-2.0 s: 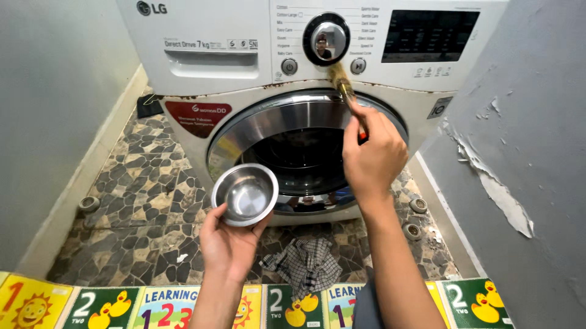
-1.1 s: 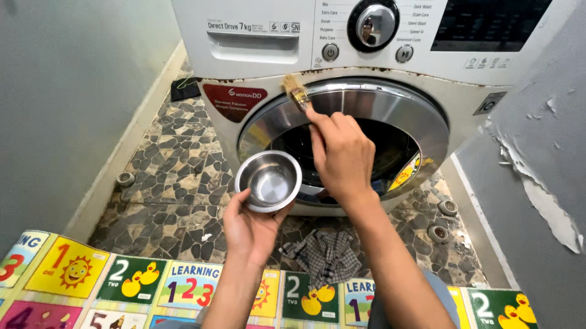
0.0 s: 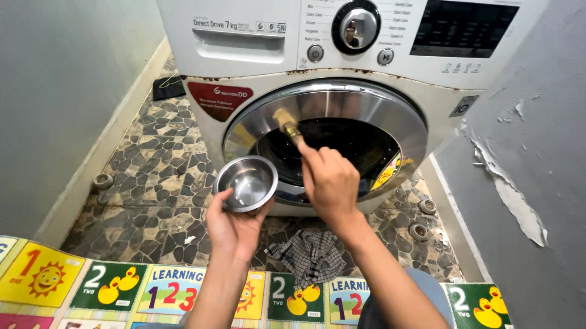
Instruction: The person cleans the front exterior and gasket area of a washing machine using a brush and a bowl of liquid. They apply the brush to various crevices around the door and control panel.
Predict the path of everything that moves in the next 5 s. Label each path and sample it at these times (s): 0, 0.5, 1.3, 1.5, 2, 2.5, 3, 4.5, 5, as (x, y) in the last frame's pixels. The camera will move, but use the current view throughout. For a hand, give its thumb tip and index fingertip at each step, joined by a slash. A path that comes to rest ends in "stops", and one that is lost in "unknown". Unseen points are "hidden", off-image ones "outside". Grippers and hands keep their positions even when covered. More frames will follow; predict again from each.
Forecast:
small stainless steel bowl: (246, 184) (252, 182) (264, 181) (269, 179) (278, 181) stops
wooden-handled paintbrush: (298, 139) (320, 135) (384, 117) (349, 138) (364, 140) (366, 122) (368, 125) (390, 129) (376, 135)
left hand: (229, 188)/(243, 174) (235, 187)/(249, 174) (248, 184)/(260, 171) (252, 184)/(265, 170) (261, 186)/(274, 173) stops
right hand: (309, 155)/(307, 144) (331, 154)/(329, 141) (385, 141)/(385, 128) (357, 158)/(356, 146) (372, 158)/(371, 146) (372, 143)/(371, 130) (373, 145)/(372, 133) (395, 144)/(391, 134) (383, 150)/(379, 140)

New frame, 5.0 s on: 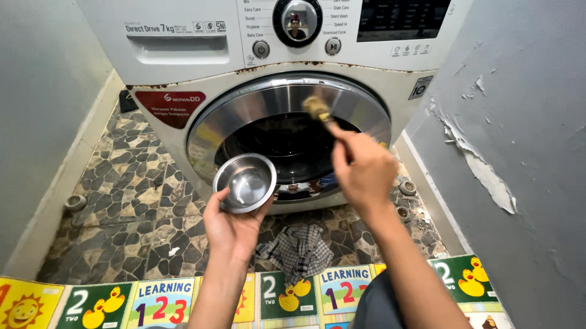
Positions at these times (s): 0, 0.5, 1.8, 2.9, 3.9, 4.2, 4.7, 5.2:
small stainless steel bowl: (245, 183) (249, 183) (254, 184) (261, 180) stops
wooden-handled paintbrush: (331, 126) (325, 130) (383, 115) (341, 139) (379, 145) (366, 148) (378, 160) (392, 156)
left hand: (226, 189)/(241, 174) (231, 189)/(247, 174) (237, 190)/(250, 176) (243, 184)/(258, 172) stops
right hand: (340, 141)/(334, 131) (335, 146)/(331, 135) (385, 131)/(384, 119) (351, 160)/(349, 146) (378, 157)/(379, 149) (369, 163)/(369, 154) (377, 172)/(375, 165) (391, 165)/(391, 159)

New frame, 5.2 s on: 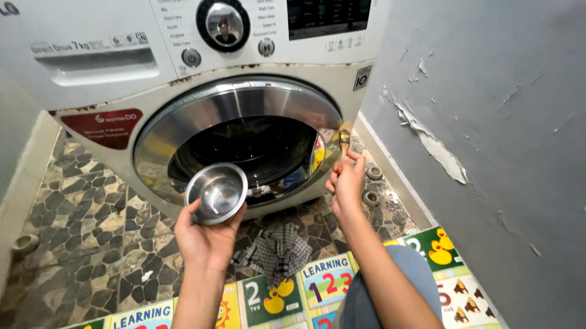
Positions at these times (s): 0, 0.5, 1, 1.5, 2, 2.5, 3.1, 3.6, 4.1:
wooden-handled paintbrush: (344, 148) (336, 136) (323, 160) (317, 157) (308, 157) (316, 165) (315, 183) (311, 188) (302, 189)
right hand: (345, 156)/(344, 151) (340, 152)/(338, 143) (324, 172)/(322, 168) (322, 174)/(319, 173) (313, 175)/(302, 173) (315, 177)/(307, 178) (310, 190)/(307, 189) (308, 193)/(303, 194) (300, 195)/(294, 194)

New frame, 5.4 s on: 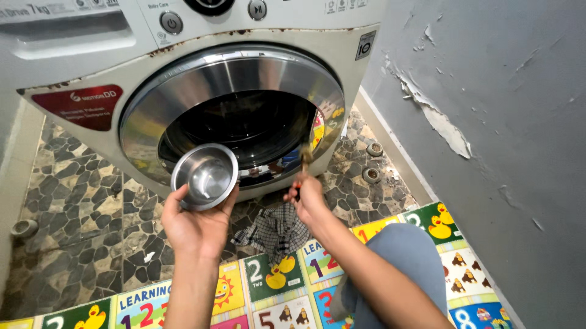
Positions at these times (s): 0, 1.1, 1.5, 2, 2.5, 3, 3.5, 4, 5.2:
wooden-handled paintbrush: (305, 168) (312, 163) (311, 169) (305, 169) (313, 167) (318, 165) (321, 162) (330, 149) (331, 147)
right hand: (304, 169)/(298, 176) (306, 171)/(302, 174) (306, 171)/(303, 173) (300, 174)/(298, 173) (309, 165)/(308, 166) (316, 165)/(313, 165) (318, 162)/(316, 159) (330, 151)/(325, 150) (328, 148)/(323, 148)

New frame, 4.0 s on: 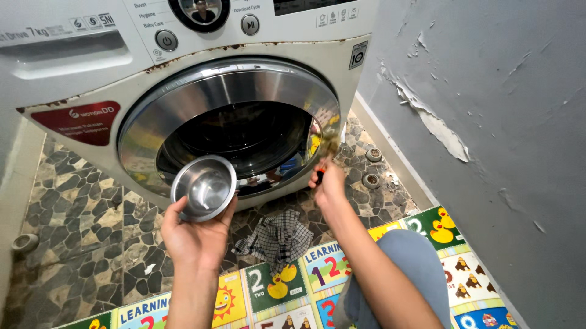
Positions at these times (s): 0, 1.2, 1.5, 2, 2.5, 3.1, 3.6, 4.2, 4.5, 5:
small stainless steel bowl: (203, 188) (203, 187) (203, 188) (203, 188) (199, 192) (193, 193) (191, 192) (176, 198) (168, 203) (165, 206)
wooden-handled paintbrush: (327, 157) (328, 155) (327, 134) (330, 136) (325, 141) (306, 135) (303, 146) (262, 140) (272, 136) (246, 137)
left hand: (183, 199)/(196, 180) (182, 198)/(196, 180) (182, 198)/(196, 179) (183, 199)/(196, 179) (177, 204)/(191, 185) (171, 205)/(186, 183) (169, 205)/(184, 184) (153, 212)/(170, 189) (145, 218)/(162, 195) (141, 219)/(158, 198)
right hand: (327, 159)/(322, 158) (325, 157)/(320, 157) (326, 147)/(319, 151) (331, 143)/(322, 141) (322, 145)/(316, 142) (307, 143)/(298, 136) (298, 153)/(290, 149) (265, 152)/(257, 152) (272, 147)/(264, 144) (256, 150)/(249, 145)

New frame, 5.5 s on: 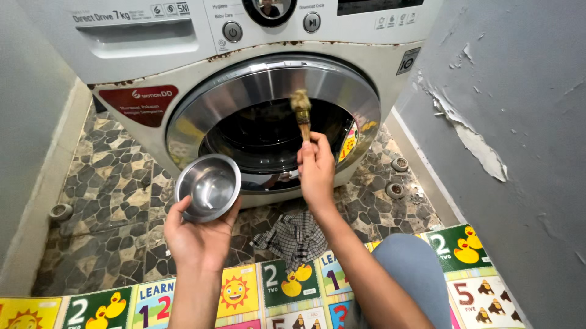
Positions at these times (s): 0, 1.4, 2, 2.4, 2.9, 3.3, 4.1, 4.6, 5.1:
small stainless steel bowl: (208, 187) (206, 191) (189, 184) (179, 194) (145, 196) (125, 202) (150, 194) (161, 191) (167, 190)
wooden-handled paintbrush: (305, 129) (317, 86) (299, 70) (265, 81) (283, 68) (186, 126) (231, 121) (235, 127) (236, 122)
left hand: (186, 198)/(201, 179) (185, 201)/(200, 182) (166, 198)/(188, 179) (154, 208)/(175, 184) (118, 213)/(141, 186) (97, 218)/(112, 192) (126, 207)/(139, 186) (137, 205)/(150, 185) (143, 204)/(155, 182)
right hand: (306, 141)/(303, 135) (326, 114)/(319, 86) (310, 81)/(304, 68) (270, 87)/(269, 79) (286, 74)/(283, 63) (197, 143)/(189, 130) (245, 141)/(233, 124) (245, 142)/(236, 128) (246, 137)/(238, 123)

